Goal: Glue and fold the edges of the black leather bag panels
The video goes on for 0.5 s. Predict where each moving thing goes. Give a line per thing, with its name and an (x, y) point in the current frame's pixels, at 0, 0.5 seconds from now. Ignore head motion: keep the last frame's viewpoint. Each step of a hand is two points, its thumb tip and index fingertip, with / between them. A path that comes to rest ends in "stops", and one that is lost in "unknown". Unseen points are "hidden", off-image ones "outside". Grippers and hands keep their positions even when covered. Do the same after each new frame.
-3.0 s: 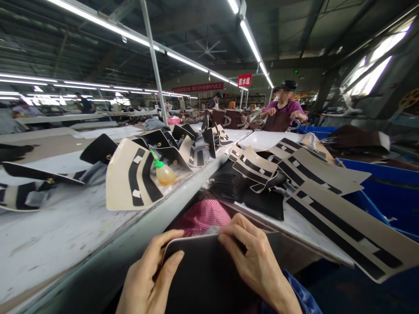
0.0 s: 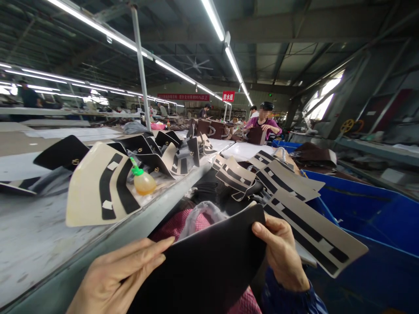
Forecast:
beige bag panel with black strips: (206, 229) (208, 221)
plain black leather panel: (202, 269) (206, 260)
left hand: (158, 256)/(169, 240) (185, 232)/(196, 221)

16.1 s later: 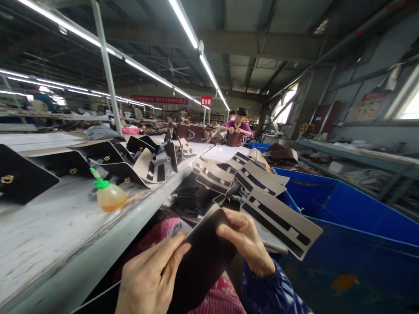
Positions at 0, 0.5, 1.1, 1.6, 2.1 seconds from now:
beige bag panel with black strips: (195, 229) (197, 227) (197, 227) (187, 267) (167, 272)
plain black leather panel: (193, 270) (198, 263) (198, 262) (172, 276) (168, 267)
left hand: (189, 246)/(188, 236) (189, 246)/(190, 235) (195, 238)/(196, 236) (175, 235)/(183, 250) (138, 250)/(150, 217)
right hand: (215, 228)/(217, 236) (216, 219)/(221, 231) (208, 225)/(213, 237) (210, 240)/(190, 230) (187, 238)/(193, 245)

